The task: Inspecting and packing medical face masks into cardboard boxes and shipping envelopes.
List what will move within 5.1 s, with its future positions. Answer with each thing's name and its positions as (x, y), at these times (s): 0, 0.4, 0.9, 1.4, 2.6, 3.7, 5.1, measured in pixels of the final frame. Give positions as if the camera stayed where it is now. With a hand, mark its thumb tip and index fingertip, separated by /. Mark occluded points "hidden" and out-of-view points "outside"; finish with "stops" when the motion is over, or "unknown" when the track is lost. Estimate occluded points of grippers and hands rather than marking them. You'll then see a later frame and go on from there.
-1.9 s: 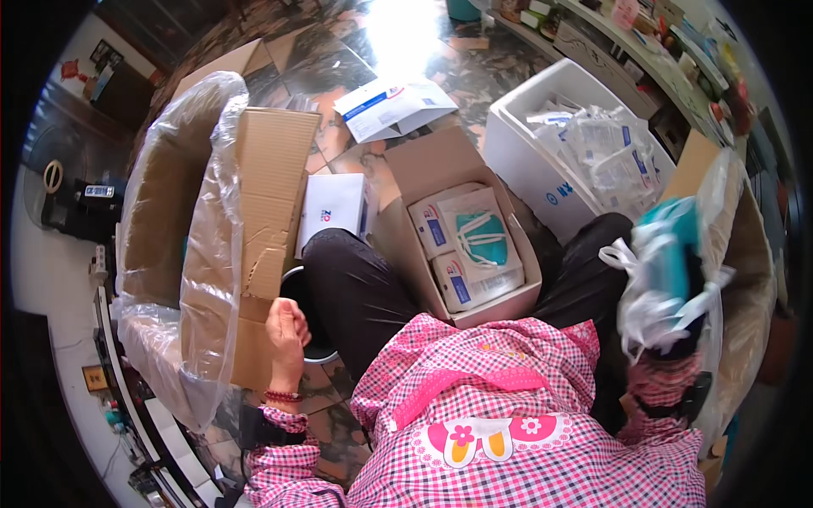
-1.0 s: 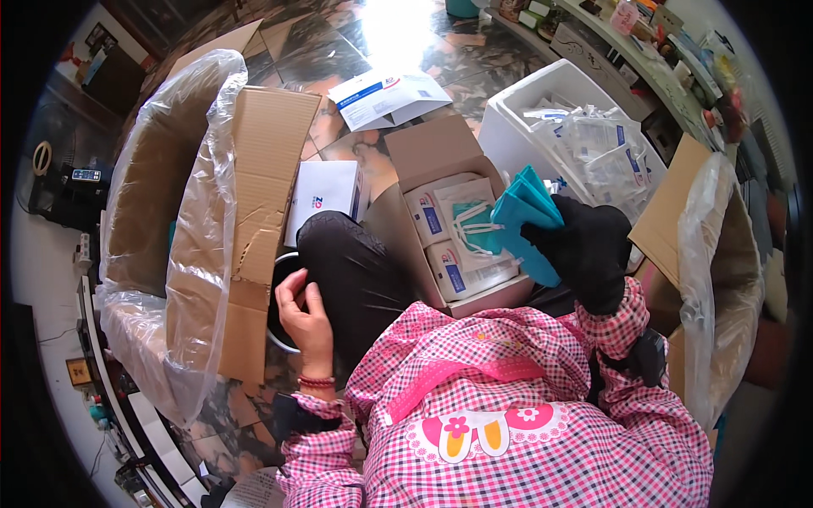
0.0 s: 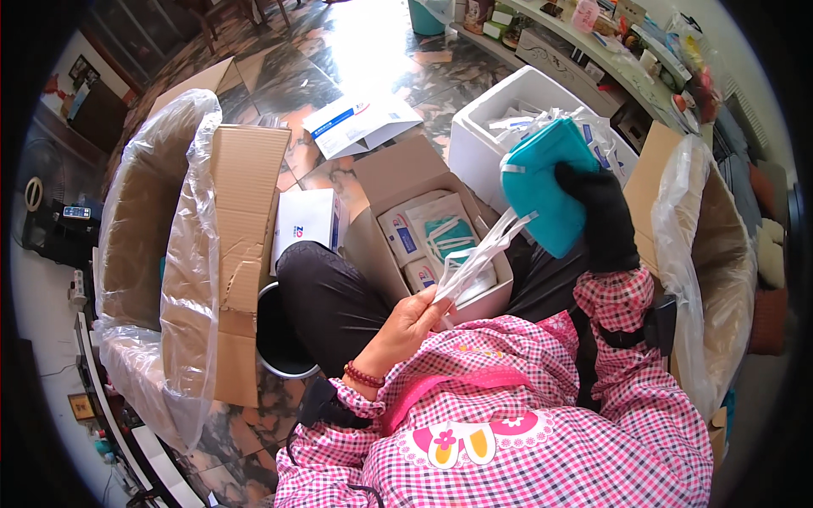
stack of teal face masks: (549, 185) (547, 181) hidden hidden (498, 375) (484, 338) (505, 266)
left hand: (444, 300)/(454, 308) (466, 312)/(468, 313) (433, 314)/(431, 329) (358, 285)/(368, 307) (433, 359)/(421, 360) (448, 366)/(464, 367) (276, 325)/(279, 333)

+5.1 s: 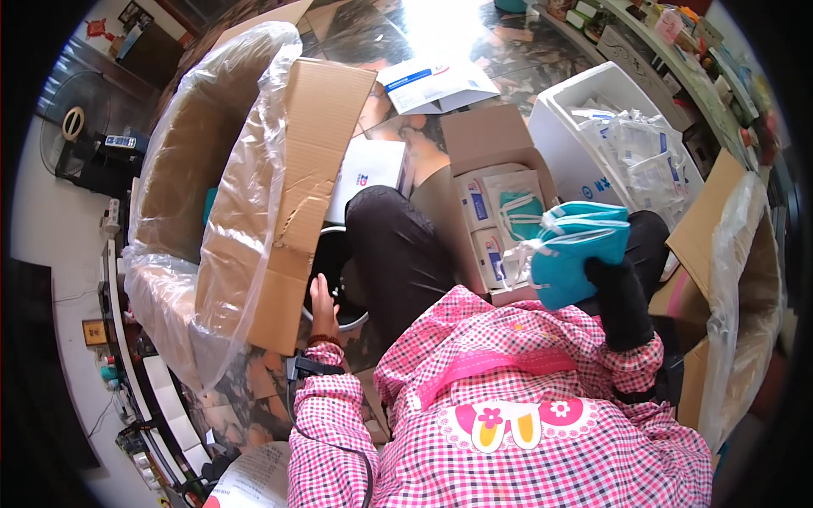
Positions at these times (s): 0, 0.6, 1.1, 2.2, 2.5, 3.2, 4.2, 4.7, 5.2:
stack of teal face masks: (578, 250) (563, 243) (511, 222) (511, 295) (501, 286) (490, 270) (483, 267) (492, 274) (415, 223)
left hand: (319, 275)/(319, 283) (519, 273)/(501, 224) (503, 239)/(488, 217) (519, 238)/(506, 238) (512, 227)/(497, 232) (495, 212)/(486, 228) (510, 202)/(491, 214) (521, 214)/(508, 239) (398, 141)/(418, 177)
right hand: (588, 261)/(579, 241) (576, 255)/(563, 221) (579, 239)/(592, 212) (536, 256)/(528, 236) (525, 250)/(520, 237) (522, 313)/(520, 309) (506, 227)/(502, 228) (523, 275)/(518, 259) (594, 266)/(585, 236)

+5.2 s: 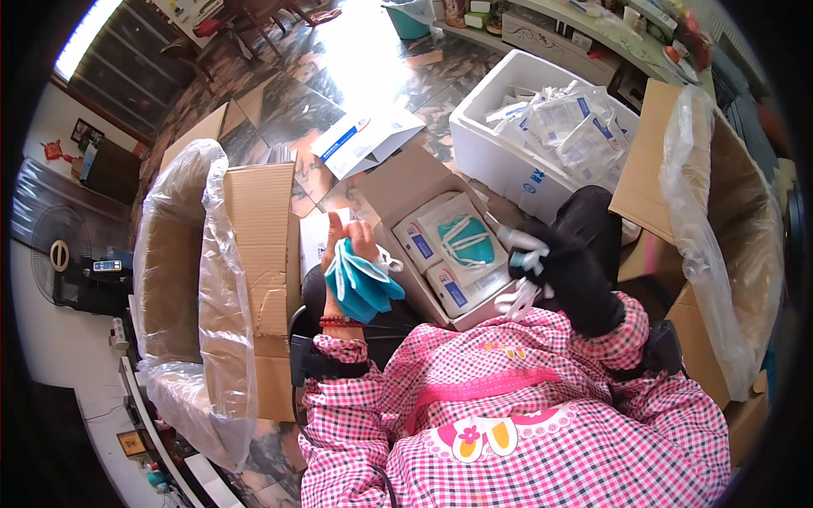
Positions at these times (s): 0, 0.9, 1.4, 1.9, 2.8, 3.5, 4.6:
stack of teal face masks: (361, 282) (422, 300) (446, 305) (435, 307) (423, 301) (443, 300) (463, 316)
bundle of white elastic straps: (525, 271) (460, 257) (442, 269) (459, 309) (433, 251) (443, 272) (463, 277)
left hand: (327, 216)/(349, 243) (412, 251)/(411, 256) (430, 243)/(423, 264) (435, 242)/(424, 264) (418, 233)/(418, 237) (442, 228)/(425, 248) (454, 250)/(442, 268)
right hand: (519, 272)/(503, 248) (458, 279)/(463, 268) (456, 274)/(439, 250) (468, 323)/(468, 316) (439, 272)/(430, 244) (457, 276)/(456, 259) (476, 276)/(469, 264)

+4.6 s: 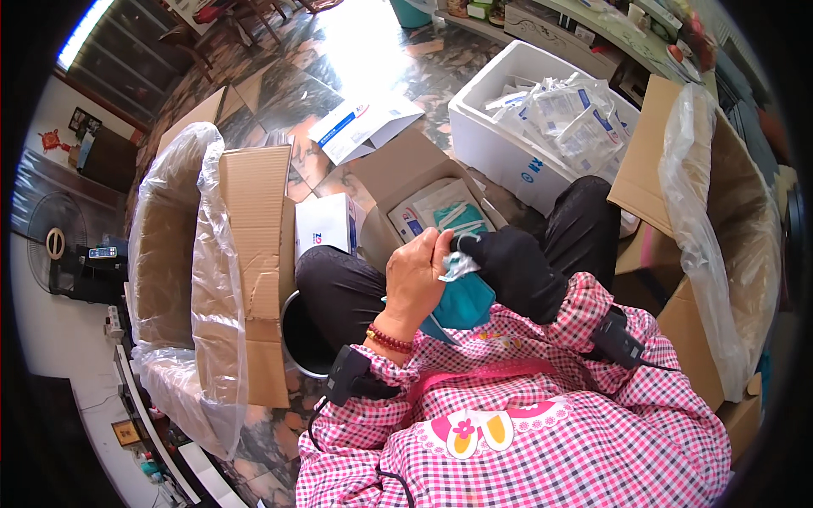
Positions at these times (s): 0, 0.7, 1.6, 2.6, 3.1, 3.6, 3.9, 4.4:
stack of teal face masks: (457, 302) (444, 325) (452, 317) (426, 288) (469, 334) (490, 322) (243, 290) (384, 300)
bundle of white elastic straps: (459, 263) (471, 290) (495, 266) (449, 348) (478, 276) (500, 304) (541, 328) (476, 254)
left hand: (450, 235)/(437, 253) (446, 261)/(443, 279) (449, 254)/(445, 271) (404, 221)/(415, 258) (471, 281)/(475, 269) (478, 270)/(468, 284) (256, 265)/(277, 255) (308, 233)/(343, 265)
right hand: (471, 262)/(464, 249) (472, 334)/(467, 329) (484, 283)/(480, 282) (443, 357)/(438, 345) (507, 214)/(499, 231) (485, 260)/(467, 239) (499, 254)/(482, 242) (407, 257)/(406, 231)

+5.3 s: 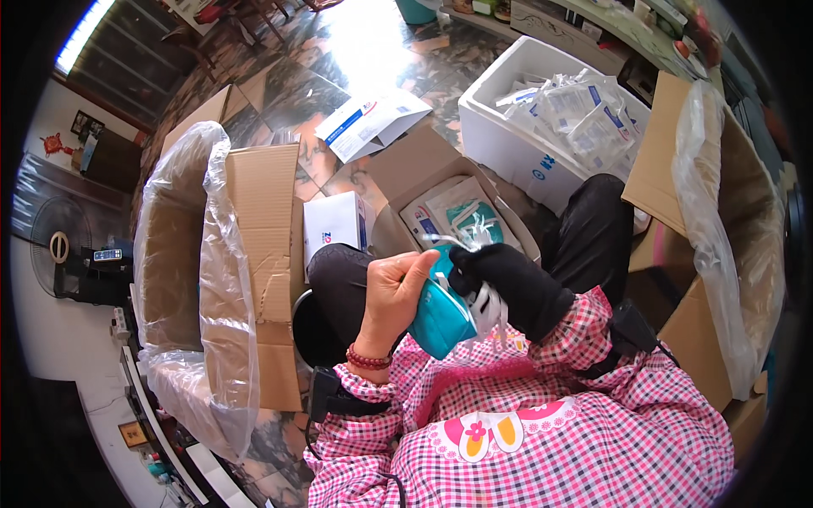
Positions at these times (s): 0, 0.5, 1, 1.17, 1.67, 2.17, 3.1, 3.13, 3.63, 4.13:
stack of teal face masks: (440, 312) (423, 310) (415, 314) (426, 309) (280, 272) (182, 301) hidden hidden hidden hidden
single teal face mask: (442, 269) (442, 269) (442, 269) (442, 269) (442, 269) (442, 269) (465, 269) (469, 268) (371, 249) (180, 311)
bundle of white elastic straps: (483, 273) (478, 234) (459, 266) (475, 252) (563, 261) hidden hidden hidden hidden hidden
left hand: (427, 253)/(433, 280) (406, 244)/(402, 280) (411, 252)/(407, 280) (411, 244)/(415, 275) (225, 243)/(245, 269) (141, 281)/(141, 287) (454, 266)/(443, 253) (459, 266)/(449, 255) (331, 238)/(338, 239) (169, 316)/(153, 324)
right hand: (460, 251)/(451, 269) (451, 238)/(433, 235) (439, 292)/(434, 287) (456, 266)/(439, 268) (585, 239)/(569, 238) unknown

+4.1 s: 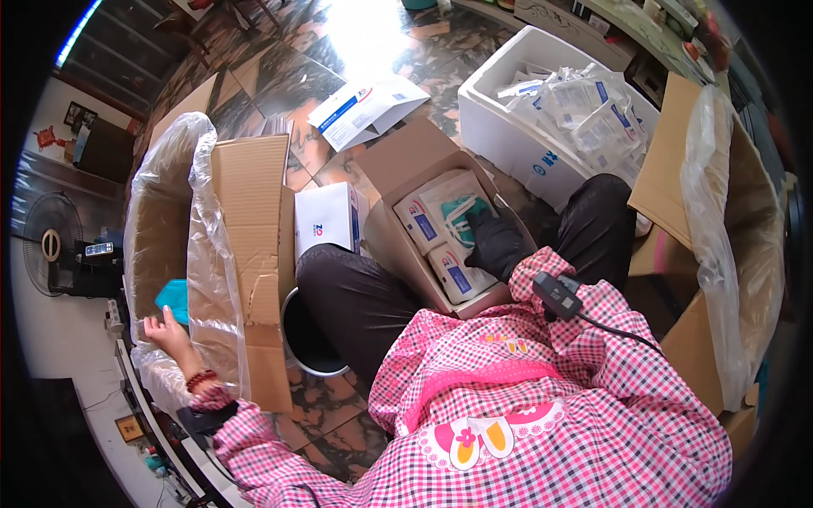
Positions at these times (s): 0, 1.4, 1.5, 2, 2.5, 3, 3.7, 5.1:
teal face mask with white straps: (465, 217) (481, 273) (480, 275) (444, 265) (480, 255) (489, 270) (453, 286) (453, 286)
clear plastic mask wrapper: (460, 213) (479, 269) (478, 271) (493, 274) (633, 99) (590, 110) stops
white mask packet with blue label: (423, 220) (423, 220) (423, 220) (423, 220) (423, 220) (432, 190) (442, 228) (449, 298)
left hand: (162, 306)/(146, 314) (442, 257)/(442, 253) (446, 264)/(447, 257) (429, 261)/(431, 256) (467, 263)/(458, 271) (484, 307)/(462, 305) (459, 283)/(453, 277) (455, 223)/(444, 236)
right hand: (468, 249)/(471, 223) (482, 255)/(477, 243) (485, 253)/(483, 245) (518, 276)/(520, 260) (656, 110)/(643, 128) (454, 218)/(443, 192) (467, 241)/(466, 221) (457, 248)/(458, 238)

